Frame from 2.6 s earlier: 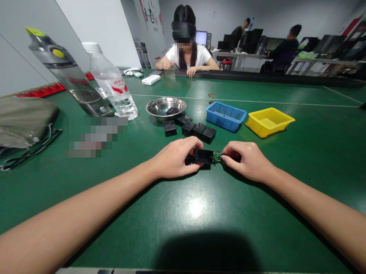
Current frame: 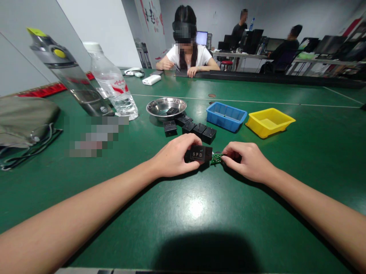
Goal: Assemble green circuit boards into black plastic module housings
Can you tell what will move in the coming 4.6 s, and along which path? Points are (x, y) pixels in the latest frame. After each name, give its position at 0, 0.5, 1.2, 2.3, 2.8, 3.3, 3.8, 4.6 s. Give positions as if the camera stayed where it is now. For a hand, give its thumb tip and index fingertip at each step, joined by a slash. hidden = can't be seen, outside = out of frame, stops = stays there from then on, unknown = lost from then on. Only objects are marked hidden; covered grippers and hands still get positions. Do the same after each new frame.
green circuit board: (216, 159) (216, 159) (216, 158) (216, 158) (219, 156) (224, 146) stops
right hand: (223, 157)/(225, 160) (223, 157)/(225, 160) (223, 158)/(225, 160) (223, 158)/(225, 160) (223, 152)/(223, 156) (225, 145)/(225, 148) (226, 145)/(225, 145) (227, 145)/(227, 145)

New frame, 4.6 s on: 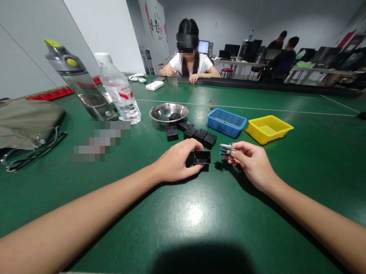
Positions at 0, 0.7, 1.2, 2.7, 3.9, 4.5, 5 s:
green circuit board: (227, 151) (228, 152) (229, 152) (222, 160) (203, 158) (201, 154) (201, 154)
flat black housing lid: hidden (239, 169) (239, 169) (239, 169) (239, 169) (227, 167) (228, 169)
right hand: (227, 151)/(227, 151) (230, 152)/(228, 151) (230, 152)/(229, 152) (225, 157)/(229, 161) (230, 160)/(232, 156) (224, 170)/(218, 166) (224, 172)/(219, 169)

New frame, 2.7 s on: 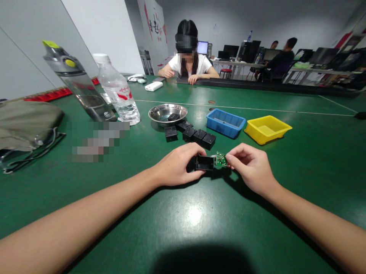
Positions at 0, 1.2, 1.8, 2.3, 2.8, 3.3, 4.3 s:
black plastic module housing: (205, 164) (202, 161) (201, 157) (201, 157) (201, 157) (204, 162) (209, 171)
green circuit board: (221, 161) (202, 158) (201, 154) (201, 154) (200, 154) (203, 159) (209, 168)
flat black housing lid: (238, 169) (238, 169) (226, 168) (227, 170) (225, 166) (222, 162) (227, 158)
left hand: (202, 170)/(205, 160) (204, 167)/(204, 156) (202, 162)/(199, 155) (201, 162)/(199, 155) (201, 162)/(199, 155) (203, 168)/(202, 160) (208, 179)/(210, 165)
right hand: (225, 157)/(228, 161) (229, 160)/(231, 156) (223, 170)/(218, 166) (224, 172)/(218, 170) (226, 162)/(219, 161) (220, 165)/(218, 154) (224, 164)/(227, 149)

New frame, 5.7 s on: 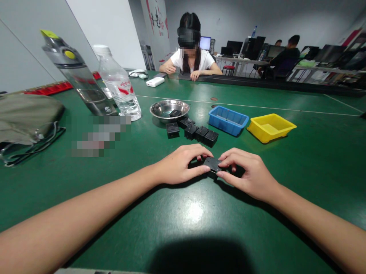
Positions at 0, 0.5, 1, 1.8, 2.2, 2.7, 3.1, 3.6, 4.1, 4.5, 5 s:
black plastic module housing: (212, 167) (213, 168) (212, 167) (219, 143) stops
flat black housing lid: (212, 164) (212, 164) (212, 163) (220, 140) stops
stainless steel bowl: (169, 110) (169, 110) (169, 110) (165, 111) (187, 111) (224, 158) (213, 136) (159, 104) (162, 107) stops
black plastic module housing: (175, 113) (175, 113) (175, 113) (170, 115) (190, 117) (221, 170) (242, 161) (214, 171) (214, 175) stops
blue plastic tray: (229, 120) (229, 120) (229, 120) (229, 120) (229, 120) (229, 120) (229, 120) (229, 120) (229, 120) (237, 118) (203, 139)
green circuit board: hidden hidden hidden hidden hidden hidden hidden hidden hidden (233, 120) (198, 149)
left hand: (211, 170)/(213, 161) (210, 171)/(214, 160) (206, 164)/(208, 154) (163, 124)/(159, 124) (170, 128)/(172, 126) (201, 160)/(196, 161) (187, 144)/(188, 144) (159, 118)/(157, 118) (159, 120)/(161, 117) (174, 126)/(176, 125) (200, 160)/(210, 150)
right hand: (219, 174)/(221, 171) (218, 176)/(220, 173) (220, 172)/(213, 164) (224, 159)/(217, 152) (234, 157)/(225, 146) (220, 177)/(213, 162) (234, 171)/(239, 162) (222, 181)/(204, 176) (237, 140)/(237, 124) (239, 137)/(241, 135) (227, 159)/(226, 160)

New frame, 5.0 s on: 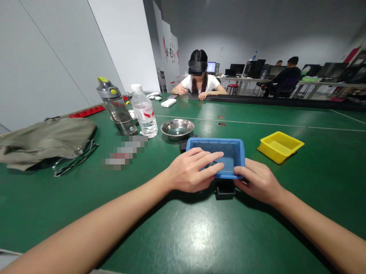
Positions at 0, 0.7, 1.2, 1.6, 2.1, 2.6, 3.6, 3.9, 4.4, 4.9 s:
blue plastic tray: (216, 158) (232, 140) (241, 139) (237, 141) stops
yellow plastic tray: (280, 146) (280, 146) (280, 146) (285, 144) (281, 128) (224, 148) (214, 157) (215, 157) (216, 154) (255, 132)
flat black housing lid: hidden hidden hidden hidden (273, 140) (229, 157) (223, 171) (223, 171) (226, 170) (222, 164)
left hand: (212, 175)/(221, 166) (217, 182)/(223, 175) (208, 168)/(209, 167) (207, 171)/(214, 166) (210, 171)/(212, 166) (212, 169)/(222, 163) (215, 175)/(220, 170) (224, 181)/(221, 175) (222, 179)/(226, 172) (213, 174)/(224, 171)
right hand: (236, 174)/(235, 176) (244, 162)/(245, 163) (250, 154)/(249, 150) (260, 150)/(263, 140) (261, 143)/(266, 140) (238, 170)/(235, 173) (232, 182)/(230, 184) (232, 180)/(231, 183) (233, 178)/(230, 180) (254, 151)/(256, 150)

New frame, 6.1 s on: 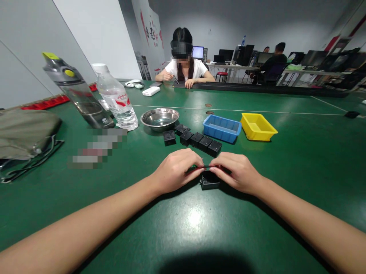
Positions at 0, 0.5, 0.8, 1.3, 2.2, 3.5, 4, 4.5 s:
black plastic module housing: (210, 181) (210, 181) (210, 181) (207, 174) (202, 163) (195, 156) stops
green circuit board: hidden (195, 160) (198, 158) (211, 170) (217, 161) (219, 165) stops
flat black housing lid: (208, 167) (222, 162) (223, 163) hidden hidden hidden hidden hidden
left hand: (203, 170)/(202, 169) (198, 169)/(197, 158) (197, 164)/(201, 152) (211, 181)/(218, 157) (196, 169)/(199, 160) (194, 162)/(195, 153) stops
right hand: (212, 170)/(210, 169) (225, 158)/(227, 164) (226, 156)/(225, 156) (211, 175)/(213, 167) (222, 161)/(217, 158) (219, 169)/(211, 163) stops

